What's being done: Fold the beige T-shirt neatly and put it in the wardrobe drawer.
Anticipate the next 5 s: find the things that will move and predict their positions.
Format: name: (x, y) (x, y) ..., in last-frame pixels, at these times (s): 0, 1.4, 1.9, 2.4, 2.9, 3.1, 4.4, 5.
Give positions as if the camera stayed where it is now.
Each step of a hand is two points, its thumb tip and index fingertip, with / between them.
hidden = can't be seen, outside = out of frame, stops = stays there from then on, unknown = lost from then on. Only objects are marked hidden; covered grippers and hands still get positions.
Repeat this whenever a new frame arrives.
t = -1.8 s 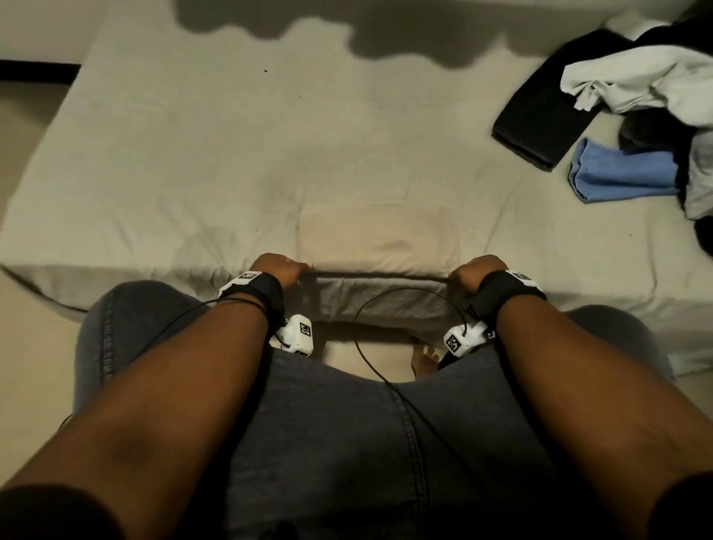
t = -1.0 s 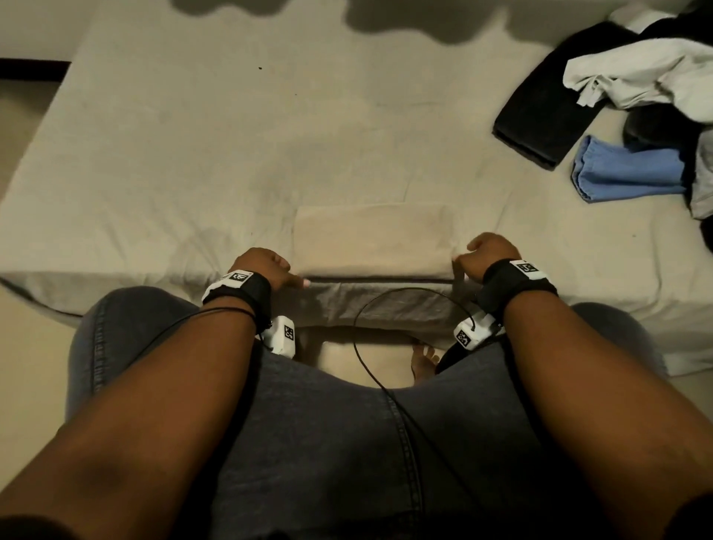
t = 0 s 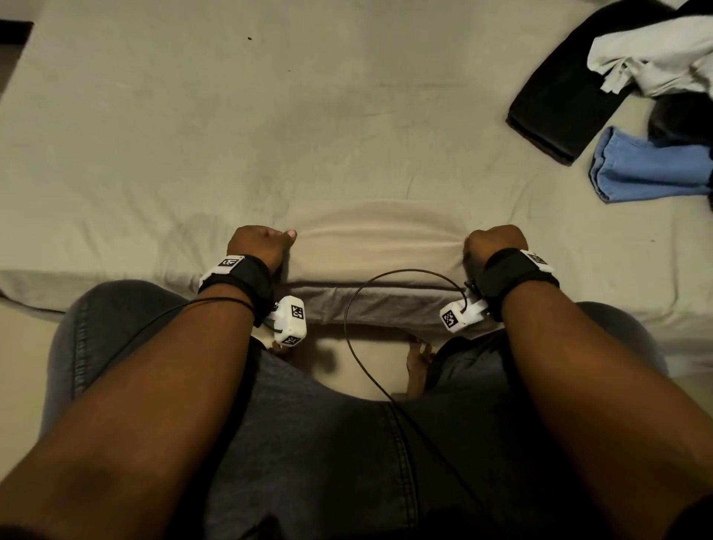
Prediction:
left hand: (294, 229)/(283, 251) (307, 191)/(295, 173) (354, 244)/(324, 208) (321, 227)/(295, 235) (340, 211)/(321, 224) (319, 229)/(319, 228) unknown
right hand: (473, 239)/(478, 241) (449, 197)/(460, 187) (387, 247)/(417, 206) (429, 236)/(456, 242) (419, 221)/(423, 222) (403, 221)/(420, 206) unknown

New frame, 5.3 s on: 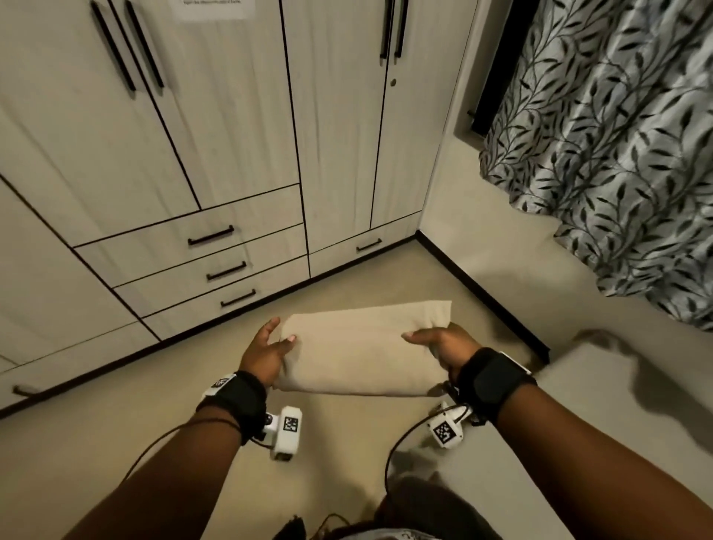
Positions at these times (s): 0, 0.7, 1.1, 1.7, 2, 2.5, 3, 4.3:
folded beige T-shirt: (362, 351) (418, 212) (418, 142) (401, 72) (404, 79) (419, 84) (458, 107) (444, 97)
light wood wardrobe door with black handle: (338, 111) (338, 111) (338, 111) (338, 111) (320, 47) (323, 48) (310, 73) (271, 213)
light wood wardrobe door with black handle and keyhole: (421, 106) (421, 106) (421, 106) (421, 106) outside outside outside (476, 198)
left hand: (294, 337)/(281, 319) (348, 188)/(347, 190) (371, 137)/(369, 140) (389, 42)/(380, 33) (401, 45)/(393, 48) (415, 56)/(406, 53) (415, 79)/(403, 73) (427, 103)/(416, 112)
right hand: (405, 340)/(402, 330) (427, 187)/(427, 185) (422, 119)/(422, 121) (403, 50)/(401, 45) (403, 58)/(397, 43) (423, 62)/(416, 45) (470, 76)/(470, 57) (464, 69)/(455, 62)

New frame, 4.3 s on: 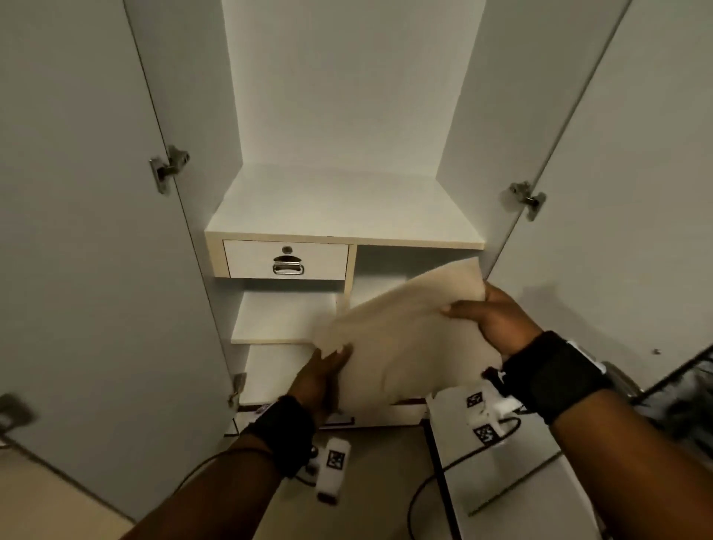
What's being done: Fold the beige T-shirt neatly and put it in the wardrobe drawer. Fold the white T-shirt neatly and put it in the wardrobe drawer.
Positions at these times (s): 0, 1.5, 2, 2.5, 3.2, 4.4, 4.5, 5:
folded beige T-shirt: (407, 336) (294, 323) (292, 322) (292, 322) (292, 322) hidden hidden hidden
left hand: (351, 345)/(348, 339) (277, 336)/(270, 312) (278, 352)/(269, 327) (317, 408)/(313, 399) outside unknown
right hand: (444, 313)/(438, 287) (312, 321)/(316, 312) (316, 351)/(314, 325) (350, 383)/(354, 376) outside unknown

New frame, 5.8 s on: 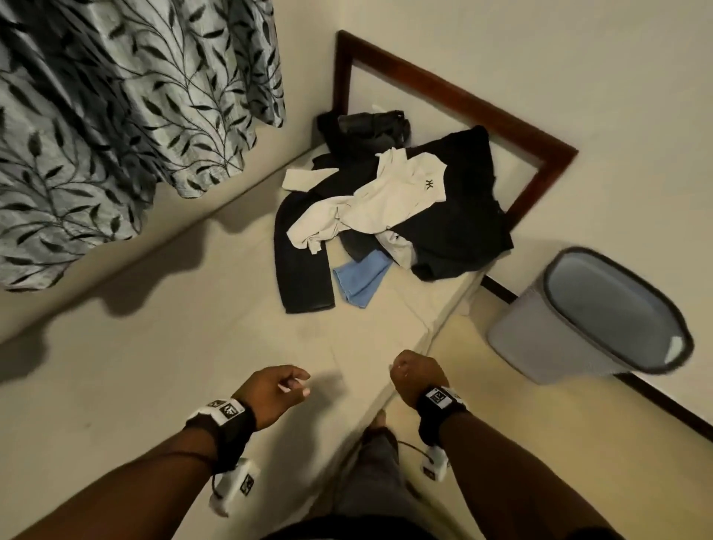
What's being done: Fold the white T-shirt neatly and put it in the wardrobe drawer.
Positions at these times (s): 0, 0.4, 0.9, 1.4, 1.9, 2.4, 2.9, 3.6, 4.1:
white T-shirt: (377, 203) (377, 203) (380, 198) (252, 356) (252, 374) (262, 396) (262, 480) (295, 471) (259, 433)
left hand: (308, 392)/(308, 382) (337, 287)/(338, 280) (319, 310)/(318, 302) (263, 395)/(250, 392) (309, 422)/(250, 410) (261, 421)/(273, 435) (279, 446)/(282, 445) (254, 465)/(259, 445) (148, 527)/(161, 539)
right hand: (395, 368)/(396, 371) (385, 279)/(390, 275) (369, 229)/(375, 225) (289, 384)/(289, 377) (282, 374)/(283, 345) (283, 442)/(278, 439) (306, 491)/(285, 414) (279, 516)/(283, 485) (303, 344)/(300, 352)

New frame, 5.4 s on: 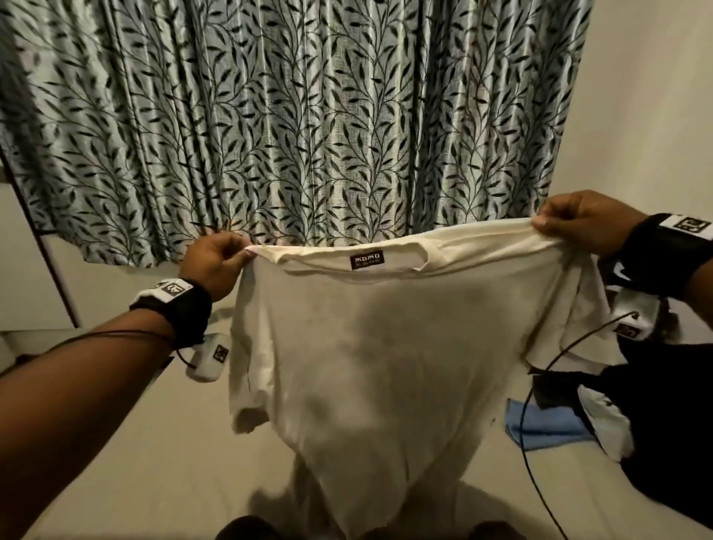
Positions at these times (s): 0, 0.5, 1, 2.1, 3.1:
white T-shirt: (384, 362) (379, 354) (377, 340) (358, 458) (361, 447)
left hand: (251, 249)/(250, 250) (244, 245)/(208, 250) (238, 214)/(209, 217) (351, 348)/(358, 341) (372, 373)/(361, 303)
right hand: (535, 216)/(542, 233) (542, 248)/(570, 247) (555, 204)/(576, 221) (372, 342)/(377, 342) (391, 344)/(366, 329)

